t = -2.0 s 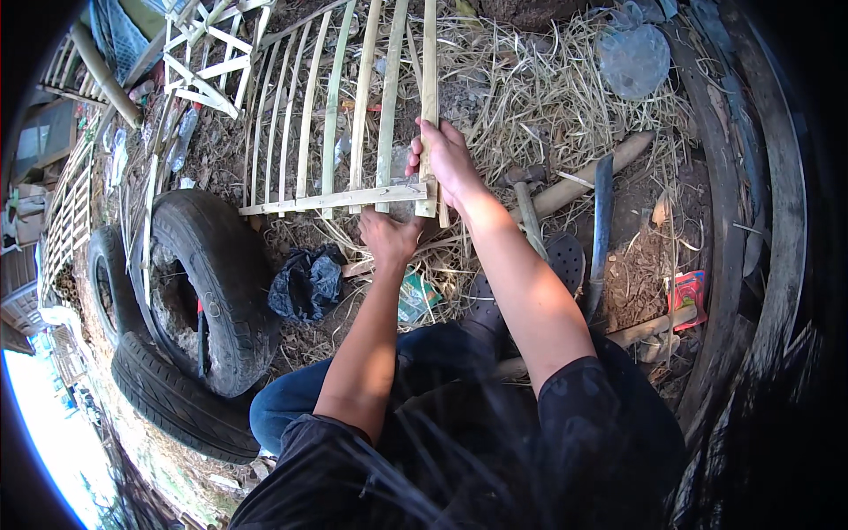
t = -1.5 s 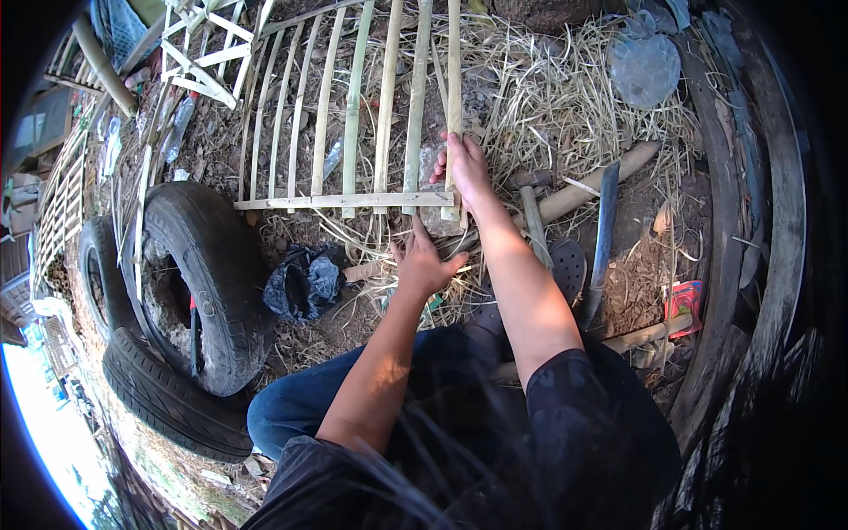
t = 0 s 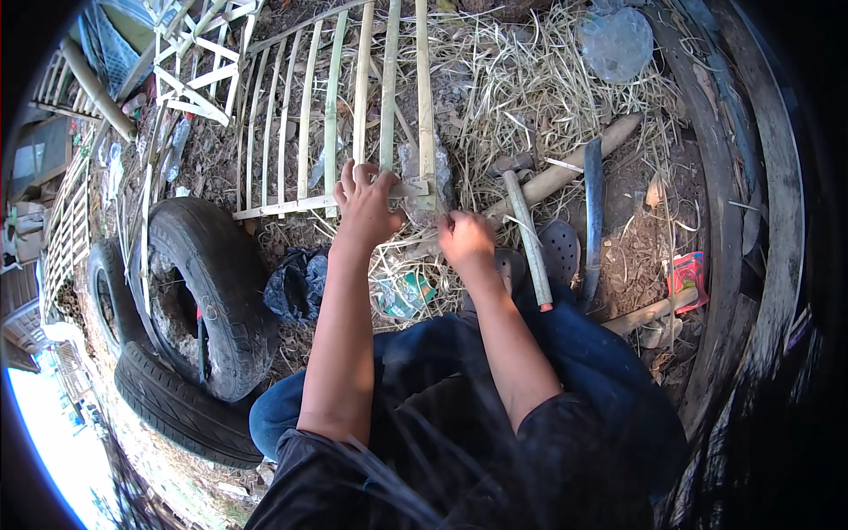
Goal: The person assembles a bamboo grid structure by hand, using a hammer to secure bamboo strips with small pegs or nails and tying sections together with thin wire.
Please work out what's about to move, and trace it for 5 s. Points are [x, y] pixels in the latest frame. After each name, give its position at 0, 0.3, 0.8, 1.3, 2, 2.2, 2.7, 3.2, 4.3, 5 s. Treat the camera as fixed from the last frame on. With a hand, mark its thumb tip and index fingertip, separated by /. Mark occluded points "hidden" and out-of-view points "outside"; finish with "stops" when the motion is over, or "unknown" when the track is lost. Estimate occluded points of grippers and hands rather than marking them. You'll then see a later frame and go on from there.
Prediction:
bamboo slat panel: [334, 109] [337, 109] [340, 112] [331, 114] [345, 118] [350, 119] [377, 110] [392, 108] [373, 118] [335, 117]
short bamboo strip: [407, 132] [410, 136] [416, 146] [407, 141] [421, 152] [431, 153] [443, 198] [435, 195] [432, 196] [418, 157]
left hand: [396, 215]/[393, 182] [408, 206]/[396, 185] [413, 211]/[401, 191] [419, 210]/[403, 191] [411, 205]/[398, 187] [409, 208]/[396, 188] [395, 201]/[383, 190] [395, 203]/[380, 187] [409, 208]/[389, 194] [421, 206]/[404, 186]
right hand: [441, 220]/[450, 222] [431, 216]/[425, 222] [435, 216]/[437, 205] [440, 216]/[437, 205] [433, 217]/[439, 212] [430, 218]/[435, 213] [417, 221]/[424, 218] [418, 221]/[424, 221] [422, 221]/[426, 222] [461, 252]/[472, 238]

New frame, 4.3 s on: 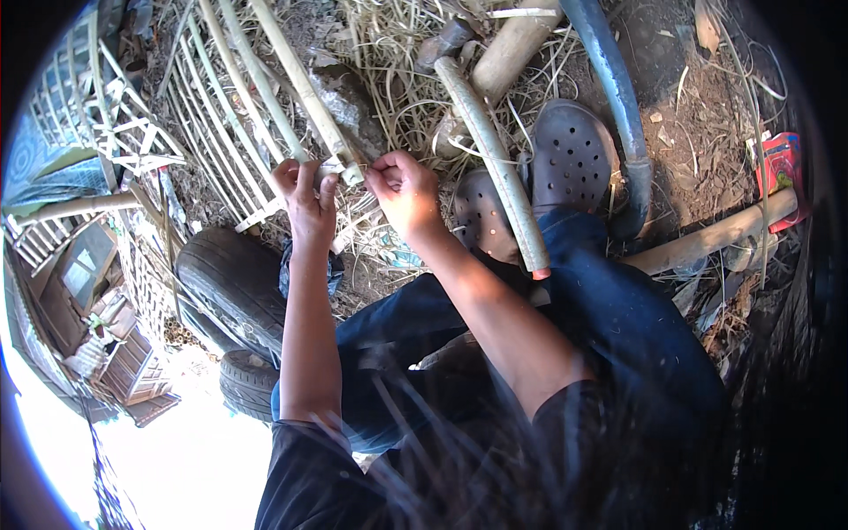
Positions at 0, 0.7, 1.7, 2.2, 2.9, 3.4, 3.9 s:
bamboo slat panel: [241, 113] [220, 130] [220, 115] [220, 121] [222, 125] stops
hammer with bamboo handle: [493, 152] [493, 152] [493, 152] [493, 152] [499, 98] [484, 125] [487, 127]
short bamboo strip: [352, 148] [317, 110] [335, 105] [316, 110] stops
left hand: [338, 173]/[319, 162] [352, 162]/[330, 145] [387, 164]/[342, 140] [387, 174]/[335, 145] [392, 166]/[338, 134] stops
right hand: [368, 173]/[375, 171] [411, 208]/[418, 184] [400, 148]/[408, 130] [504, 137]/[539, 97] [532, 168]/[552, 139] [499, 216]/[516, 217] [483, 222]/[504, 222]

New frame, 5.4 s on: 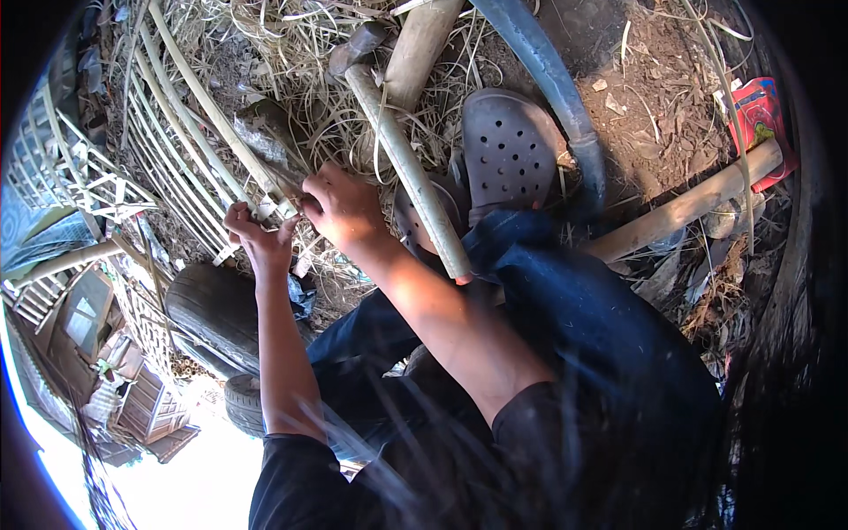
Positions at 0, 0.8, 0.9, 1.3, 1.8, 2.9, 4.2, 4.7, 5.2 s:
bamboo slat panel: [196, 139] [196, 144] [197, 143] [197, 142] [197, 143] [198, 144] [180, 170] [188, 170] [192, 171]
hammer with bamboo handle: [403, 159] [403, 159] [403, 159] [403, 159] [403, 159] [403, 159] [418, 148] [377, 238] [386, 227]
short bamboo strip: [289, 183] [282, 180] [283, 180] [286, 181] [285, 181] [289, 180] [244, 145] stops
left hand: [298, 219]/[239, 203] [297, 218]/[239, 201] [298, 218]/[239, 202] [296, 216]/[241, 199] [299, 218]/[242, 201] [302, 217]/[249, 197] [329, 188]/[268, 162] [330, 178]/[274, 149] [321, 174]/[281, 152]
right hand: [307, 205]/[310, 189] [303, 202]/[310, 192] [302, 203]/[310, 193] [304, 202]/[310, 192] [306, 204]/[310, 192] [308, 201]/[313, 191] [422, 189]/[446, 199] [410, 285]/[434, 294] [422, 276]/[435, 279]

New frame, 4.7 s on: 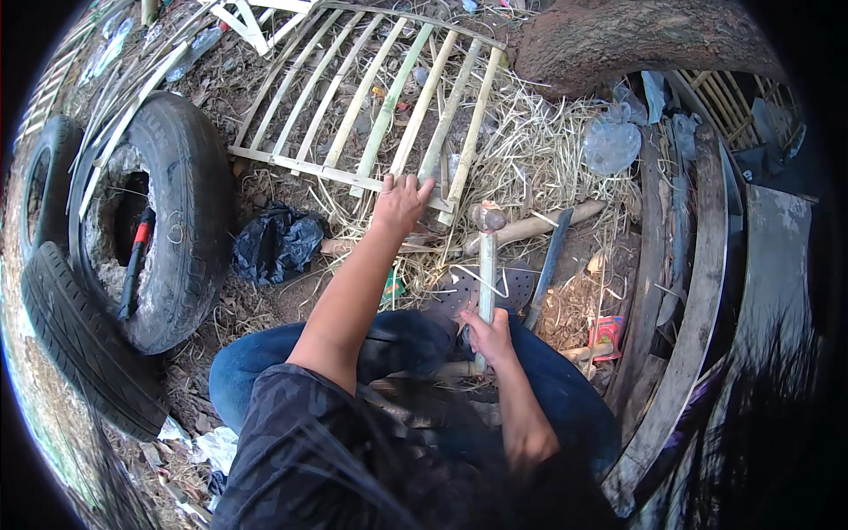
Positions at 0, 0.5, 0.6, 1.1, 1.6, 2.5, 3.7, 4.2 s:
bamboo slat panel: [368, 103] [365, 107] [364, 107] [362, 107] [365, 105] [365, 111] [365, 120] [359, 122]
hammer with bamboo handle: [486, 276] [473, 276] [467, 273] [479, 281] [482, 277] [464, 274] [474, 283] [471, 281]
left hand: [420, 226]/[428, 181] [416, 219]/[427, 187] [414, 218]/[425, 189] [417, 227]/[428, 180] [434, 233]/[448, 174] [431, 226]/[465, 191] stops

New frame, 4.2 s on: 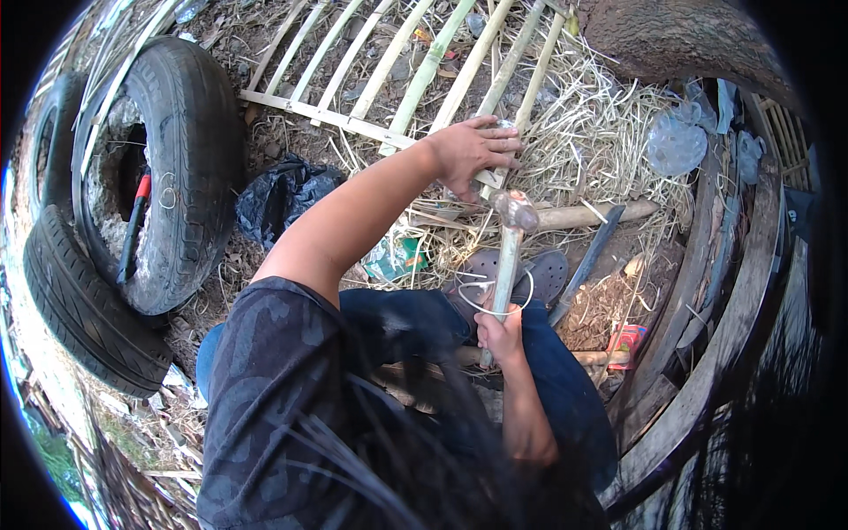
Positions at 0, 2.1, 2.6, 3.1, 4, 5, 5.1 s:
bamboo slat panel: [400, 64] [398, 81] [398, 86] [404, 89] [430, 72] [439, 44] [444, 47]
hammer with bamboo handle: [506, 269] [539, 271] [528, 270] [513, 268] [524, 270] [540, 272] [543, 271]
left hand: [474, 196]/[522, 162] [474, 195]/[522, 155] [469, 192]/[517, 156] [465, 207]/[512, 165] [517, 186]/[510, 169] [519, 133]/[490, 126] [516, 131]/[491, 126]
right hand: [477, 312]/[482, 315] [490, 309]/[498, 312] [499, 311]/[506, 315] [484, 310]/[489, 317] [495, 306]/[502, 313] [505, 294]/[506, 305] [507, 292]/[507, 304]

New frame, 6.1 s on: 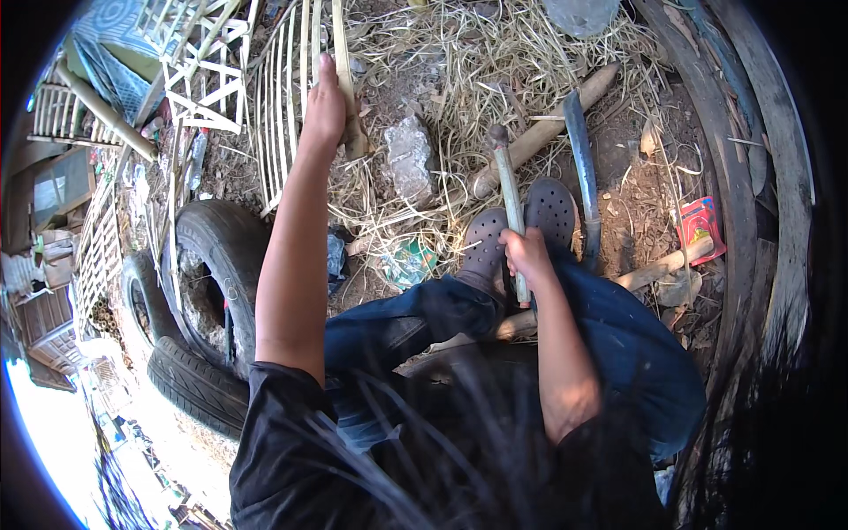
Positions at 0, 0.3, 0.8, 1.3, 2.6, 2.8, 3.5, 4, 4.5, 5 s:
bamboo slat panel: [302, 99] [215, 145] [170, 178] [186, 222] [124, 224] [120, 218] [113, 261] [110, 335] [152, 417] [228, 140]
hammer with bamboo handle: [511, 208] [514, 211] [509, 211] [445, 267] stops
short bamboo strip: hidden [269, 166] [266, 285] hidden [170, 287] [162, 292] [134, 273] [70, 334] [64, 404] [228, 191]
left hand: [324, 60]/[352, 91] [153, 123]/[237, 110] [141, 225]/[224, 185] [155, 234]/[242, 196] [178, 290]/[159, 254] [179, 280]/[163, 251] [137, 279]/[130, 265] [97, 320]/[93, 300] [116, 386]/[105, 350] [362, 154]/[338, 160]
right hand: [503, 236]/[505, 248] [507, 233]/[513, 242] [515, 229]/[518, 234] [340, 284]/[319, 245] [169, 295]/[169, 280] [160, 303]/[163, 286] [125, 296]/[131, 280] [72, 357]/[84, 323] [96, 435]/[94, 399] [225, 296]/[250, 255]

